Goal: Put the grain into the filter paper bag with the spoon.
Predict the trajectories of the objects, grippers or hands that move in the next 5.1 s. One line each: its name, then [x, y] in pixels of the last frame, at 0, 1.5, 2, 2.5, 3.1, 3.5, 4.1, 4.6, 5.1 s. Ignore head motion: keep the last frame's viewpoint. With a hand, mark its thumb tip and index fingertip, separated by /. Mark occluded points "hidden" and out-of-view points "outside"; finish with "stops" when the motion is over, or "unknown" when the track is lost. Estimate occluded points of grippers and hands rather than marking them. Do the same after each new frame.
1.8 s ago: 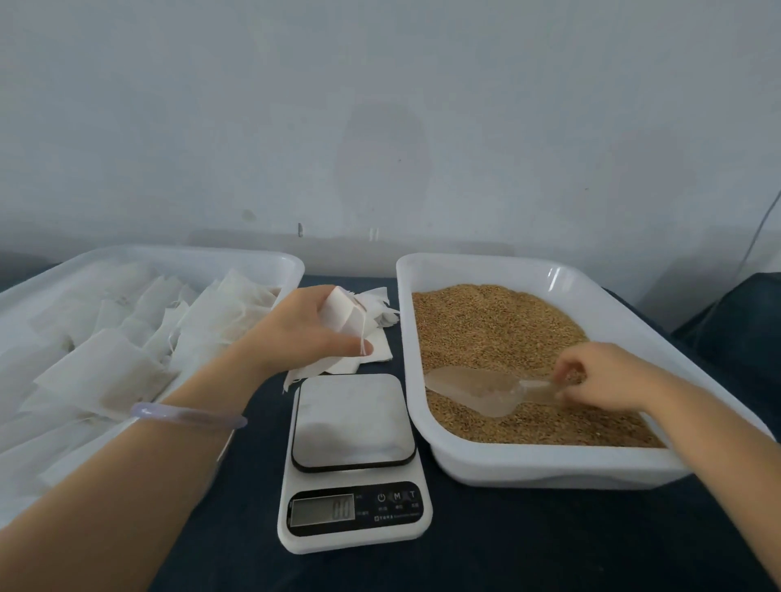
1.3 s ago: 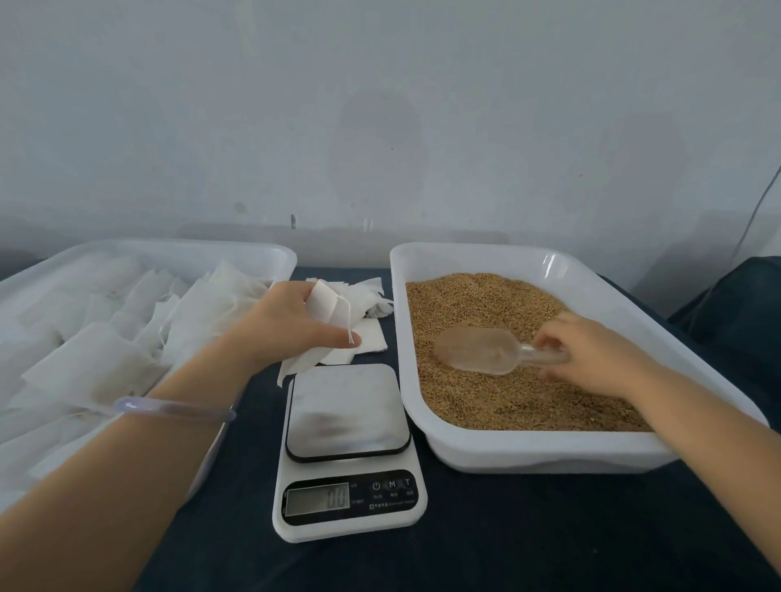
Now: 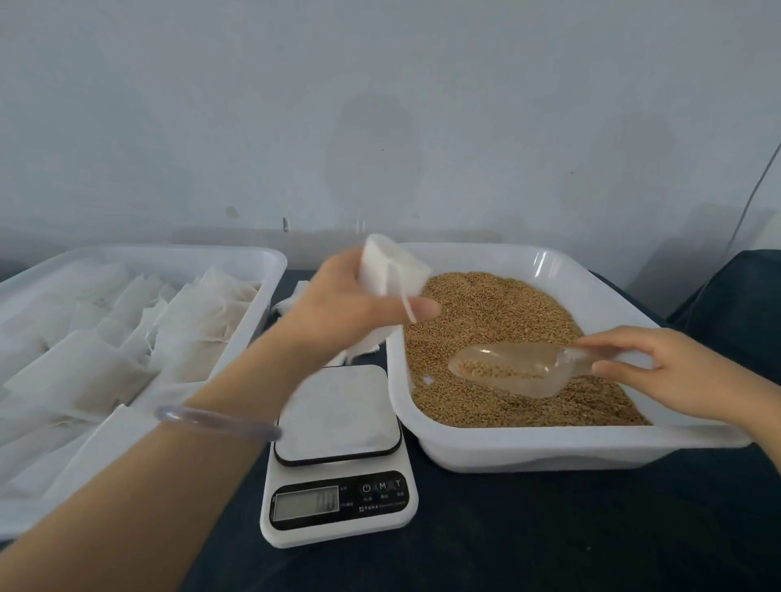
clear plastic scoop: [543, 367] [569, 252] [551, 284] [564, 332] [546, 355] [578, 321] [537, 322] [567, 276] [560, 272]
white filter paper bag: [388, 283] [466, 333] [451, 324] [447, 323] [443, 322] [442, 320] [445, 323] [454, 329] [454, 330]
left hand: [442, 312]/[416, 278] [487, 362]/[474, 322] [475, 346]/[461, 316] [467, 340]/[457, 312] [463, 337]/[456, 310] [461, 334]/[451, 311] [464, 339]/[455, 309] [466, 342]/[447, 298] [467, 345]/[448, 295]
right hand: [591, 370]/[566, 343] [621, 237]/[603, 210] [607, 288]/[587, 258] [598, 330]/[583, 312] [581, 362]/[569, 339] [613, 320]/[602, 301] [568, 326]/[565, 303] [612, 268]/[599, 243] [606, 251]/[588, 230]

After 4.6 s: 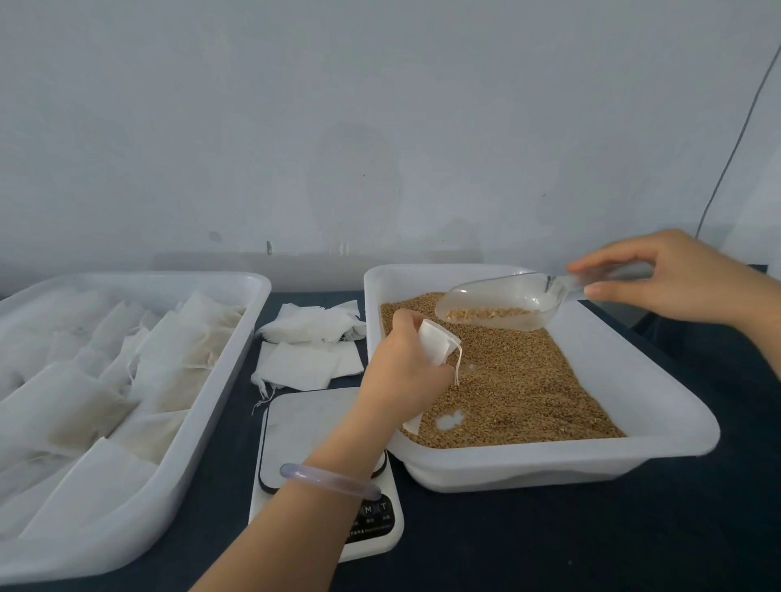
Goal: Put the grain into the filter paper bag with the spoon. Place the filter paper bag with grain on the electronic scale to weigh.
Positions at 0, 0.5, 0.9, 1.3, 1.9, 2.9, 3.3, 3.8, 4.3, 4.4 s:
clear plastic scoop: [537, 298] [530, 294] [528, 294] [524, 305] [506, 392] [500, 402] stops
white filter paper bag: [434, 349] [435, 350] [435, 350] [435, 352] [434, 350] [412, 325] [311, 362] [315, 404] stops
left hand: [446, 362]/[428, 319] [448, 365]/[428, 317] [445, 364]/[429, 319] [447, 361]/[430, 319] [446, 359]/[433, 318] [433, 339]/[410, 301] [301, 356]/[302, 365] [309, 399]/[293, 412] [308, 406]/[295, 415] [308, 406]/[299, 413]
right hand: [579, 288]/[565, 266] [571, 273]/[554, 254] [571, 279]/[556, 258] [573, 302]/[555, 279] [526, 393]/[517, 374] [394, 291]/[410, 307] [314, 361]/[344, 358] [300, 390]/[340, 401] [307, 389]/[335, 404] [308, 393]/[331, 409]

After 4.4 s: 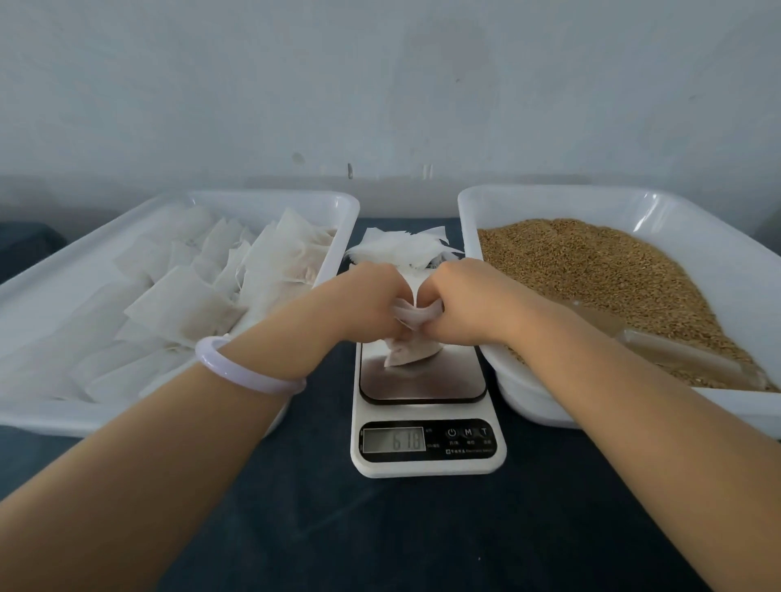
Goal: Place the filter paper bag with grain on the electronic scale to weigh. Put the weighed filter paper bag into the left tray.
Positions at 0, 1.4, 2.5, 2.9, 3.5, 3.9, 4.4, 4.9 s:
white filter paper bag: [414, 330] [408, 321] [377, 265] [291, 221] [288, 242] stops
left hand: [404, 327]/[395, 333] [407, 310]/[417, 300] [369, 262]/[363, 264] [274, 231]/[272, 234] [231, 283]/[234, 279] [199, 285]/[204, 284] [380, 296]/[390, 302] [375, 292]/[386, 295]
right hand: [408, 312]/[431, 331] [419, 315]/[414, 292] [395, 276]/[397, 250] [371, 275]/[369, 224] [397, 281]/[386, 259] [398, 283]/[386, 264] [392, 298]/[388, 282] [398, 292]/[399, 297]

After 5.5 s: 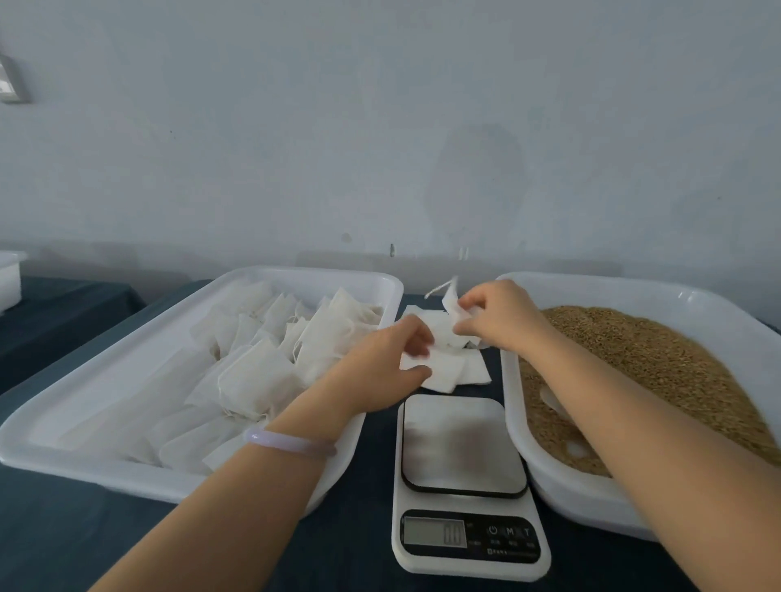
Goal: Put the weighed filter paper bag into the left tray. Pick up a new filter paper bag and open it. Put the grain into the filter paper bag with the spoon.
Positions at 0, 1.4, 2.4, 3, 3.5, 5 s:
clear plastic scoop: [654, 431] [654, 431] [654, 431] [634, 425] [615, 364] outside
white filter paper bag: [456, 308] [448, 366] [450, 380] [452, 359] [456, 355] [586, 362]
left hand: [429, 359]/[431, 326] [468, 360]/[454, 334] [481, 421]/[487, 403] [485, 344]/[490, 364] [483, 337]/[489, 354] [617, 381]/[592, 349]
right hand: [451, 329]/[454, 311] [464, 356]/[463, 339] [459, 375]/[462, 390] [671, 442]/[686, 440] [641, 388]/[651, 372] outside

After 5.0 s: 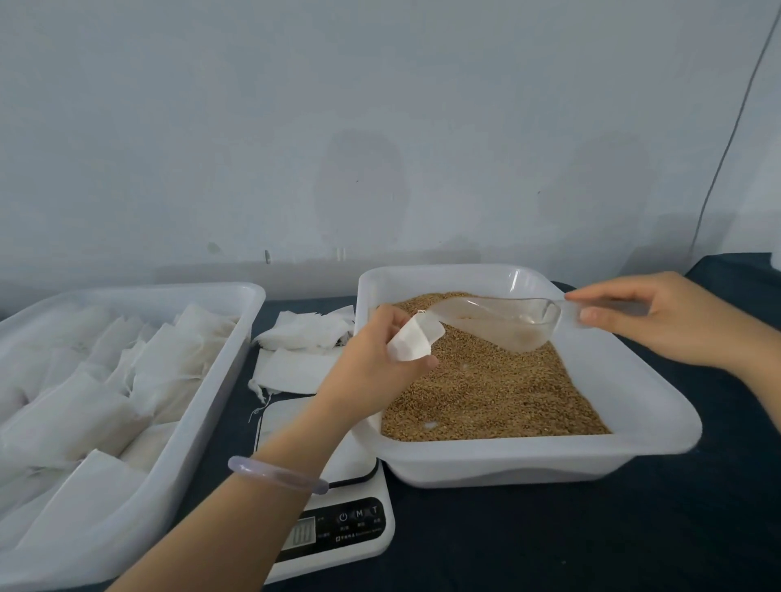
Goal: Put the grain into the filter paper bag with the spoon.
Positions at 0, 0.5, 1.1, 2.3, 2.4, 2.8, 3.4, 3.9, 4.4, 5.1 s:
clear plastic scoop: [532, 321] [508, 322] [494, 305] [508, 359] [493, 371] [500, 348] [500, 298] [494, 293] [499, 308] [493, 397]
white filter paper bag: [411, 344] [420, 357] [415, 358] [400, 349] [401, 350] [403, 351] [411, 356] [413, 357] [405, 352] [384, 347]
left hand: [438, 356]/[414, 332] [451, 376]/[425, 329] [456, 367]/[413, 341] [421, 360]/[400, 342] [421, 360]/[400, 341] [425, 364]/[399, 343] [432, 368]/[405, 330] [434, 370]/[407, 331] [422, 362]/[402, 330] [394, 305]/[408, 316]
right hand: [579, 315]/[556, 297] [549, 296]/[535, 284] [541, 285]/[516, 258] [529, 346]/[523, 328] [512, 356]/[506, 337] [529, 337]/[521, 318] [545, 274]/[531, 257] [539, 271]/[525, 245] [541, 300]/[530, 285] [418, 357]/[408, 318]

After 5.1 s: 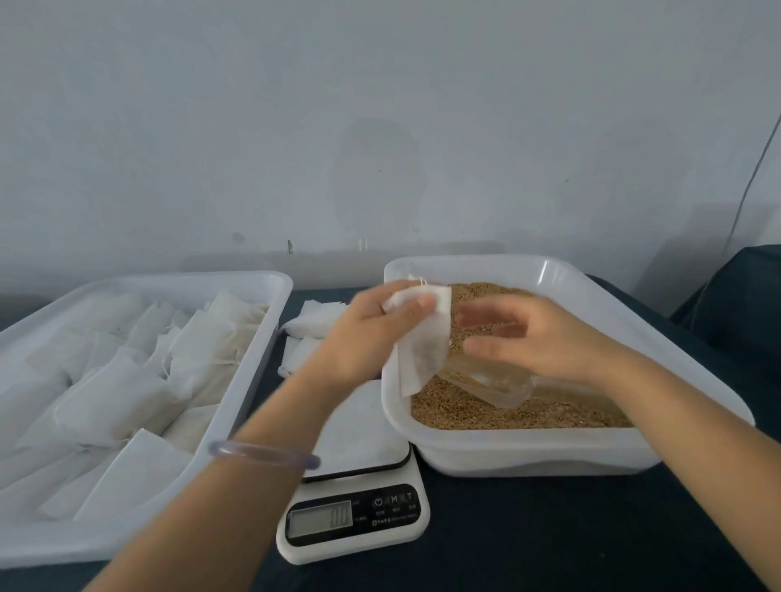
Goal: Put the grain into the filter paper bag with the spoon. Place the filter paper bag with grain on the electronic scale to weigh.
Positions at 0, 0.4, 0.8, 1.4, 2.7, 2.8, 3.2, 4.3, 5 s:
white filter paper bag: [421, 336] [327, 351] [334, 393] [342, 401] [344, 391] [345, 392] [344, 391] [225, 296] [205, 337]
left hand: [432, 294]/[445, 304] [343, 313]/[357, 328] [329, 388]/[318, 384] [313, 392]/[319, 406] [347, 410]/[342, 362] [347, 410]/[341, 362] [347, 411]/[342, 363] [220, 318]/[205, 336] [188, 409]/[166, 379]
right hand: [458, 346]/[443, 307] [332, 358]/[328, 346] [327, 395]/[355, 386] [337, 385]/[365, 390] [332, 408]/[331, 352] [333, 407]/[332, 351] [333, 406]/[332, 353] [317, 344]/[330, 323] [327, 349]/[328, 340]

